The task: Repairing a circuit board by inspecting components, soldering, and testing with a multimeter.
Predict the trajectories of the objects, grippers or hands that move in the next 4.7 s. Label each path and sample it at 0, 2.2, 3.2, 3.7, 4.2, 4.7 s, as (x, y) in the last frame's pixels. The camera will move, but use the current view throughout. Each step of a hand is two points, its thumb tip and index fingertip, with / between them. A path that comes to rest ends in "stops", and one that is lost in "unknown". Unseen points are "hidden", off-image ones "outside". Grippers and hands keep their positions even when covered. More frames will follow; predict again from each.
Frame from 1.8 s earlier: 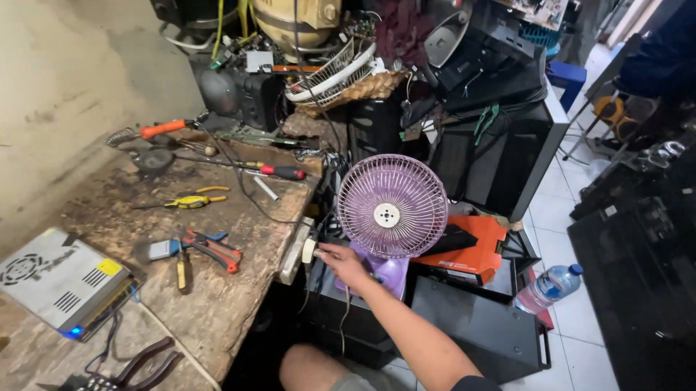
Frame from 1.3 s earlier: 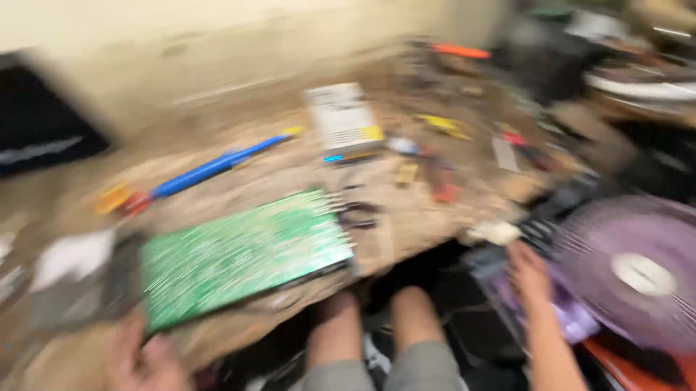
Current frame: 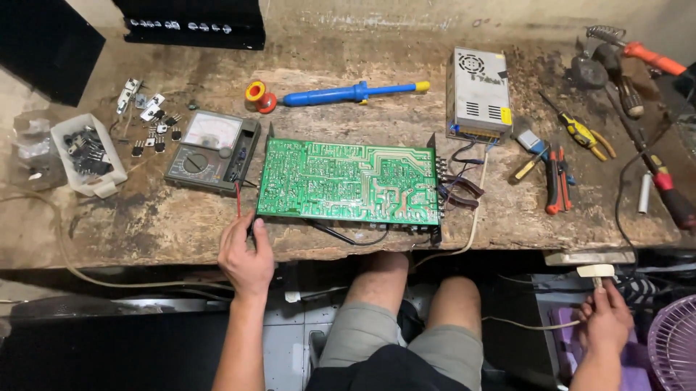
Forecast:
green circuit board with black end panels: (348, 182) (306, 184) (308, 178) (329, 188) (326, 184) (325, 185)
left hand: (257, 223)/(254, 215) (234, 224)/(222, 210) (225, 241)/(225, 236) (240, 259)/(247, 252) (244, 266)/(251, 256) (254, 258)/(257, 255)
right hand: (597, 288)/(605, 278) (590, 252)/(594, 250) (602, 292)/(611, 290) (590, 296)/(593, 294) (601, 299)/(604, 304) (597, 301)/(599, 301)

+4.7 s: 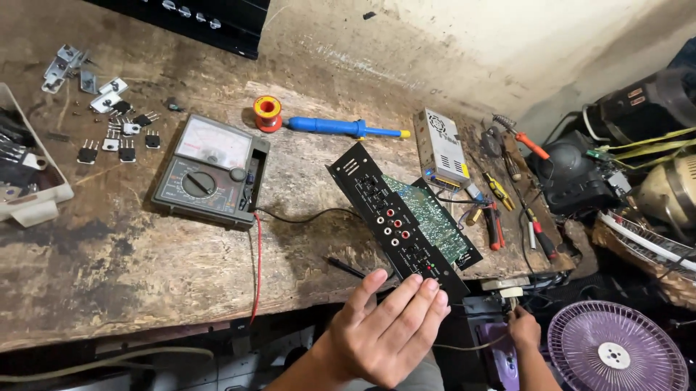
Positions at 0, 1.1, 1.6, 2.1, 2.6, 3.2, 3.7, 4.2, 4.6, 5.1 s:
green circuit board with black end panels: (415, 223) (422, 215) (421, 212) (421, 203) (409, 204) (393, 210) (389, 213) (379, 208) (372, 205) (383, 204)
white power plug with cord: (512, 303) (511, 302) (508, 301) (460, 323) (365, 298) outside outside (389, 378) (522, 327) hidden
left hand: (447, 306)/(445, 302) (454, 305)/(450, 297) (446, 301)/(443, 291) (361, 244)/(364, 242) (338, 238)/(336, 237) (323, 249)/(317, 243) (318, 252)/(312, 250) (310, 270)/(304, 253) (305, 258)/(296, 250) (314, 255)/(304, 246)
right hand: (512, 313)/(510, 314) (509, 322)/(513, 315) (506, 321)/(511, 314) (461, 336)/(465, 330) (377, 308)/(368, 277) outside outside (400, 388)/(383, 363) (513, 332)/(522, 313) (455, 386)/(455, 384)

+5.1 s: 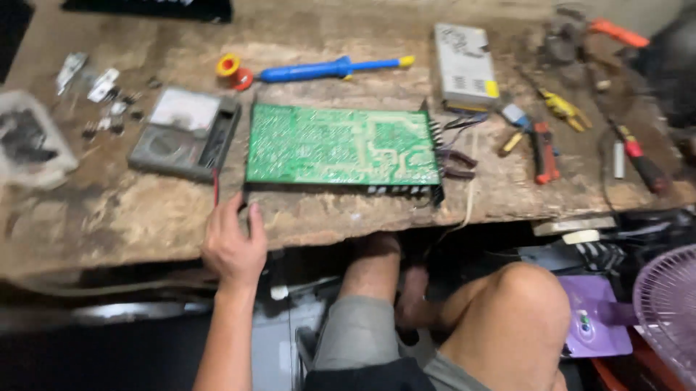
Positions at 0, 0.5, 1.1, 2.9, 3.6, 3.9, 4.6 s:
black multimeter probe: hidden hidden hidden (338, 315) (447, 285) (479, 230) (413, 115)
red multimeter probe: hidden hidden hidden (283, 271) hidden hidden (330, 61)
left hand: (251, 204)/(240, 196) (250, 206)/(242, 197) (246, 203)/(239, 196) (298, 276)/(297, 245) unknown
right hand: (509, 346)/(512, 344) (499, 359)/(496, 365) (444, 214)/(450, 200) unknown

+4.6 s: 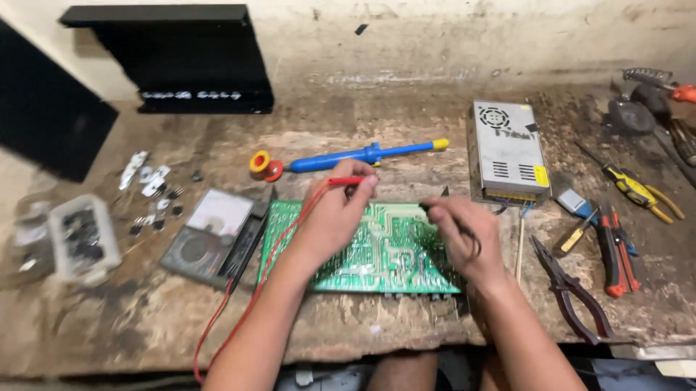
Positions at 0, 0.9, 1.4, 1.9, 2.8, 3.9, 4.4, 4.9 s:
black multimeter probe: (444, 217) (424, 220) (427, 224) (433, 225) (434, 227) (441, 230) stops
red multimeter probe: (346, 181) (377, 213) stops
left hand: (372, 179)/(373, 174) (390, 213)/(387, 220) (393, 214)/(391, 222) (393, 218)/(391, 223) (390, 216)/(391, 222) stops
right hand: (430, 207)/(420, 202) (416, 220)/(413, 213) (413, 221)/(411, 216) (417, 217)/(417, 218) (416, 218)/(415, 219) (423, 218)/(421, 224) stops

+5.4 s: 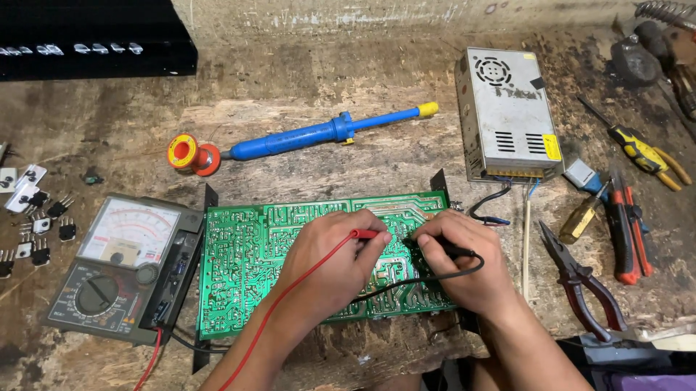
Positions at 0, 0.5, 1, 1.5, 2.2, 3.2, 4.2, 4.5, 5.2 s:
left hand: (382, 232)/(387, 235) (388, 236)/(391, 239) (392, 242)/(390, 244) (393, 246)/(390, 258) (396, 252)/(393, 256) (391, 246)/(386, 256) (389, 245)/(385, 253) (390, 246)/(384, 254) (385, 237)/(383, 246)
right hand: (419, 232)/(418, 241) (419, 234)/(418, 241) (420, 236)/(421, 243) (423, 242)/(425, 251) (423, 242)/(425, 251) (417, 247)/(415, 255) (416, 248)/(415, 254) (414, 247)/(414, 254) (410, 247)/(407, 243)

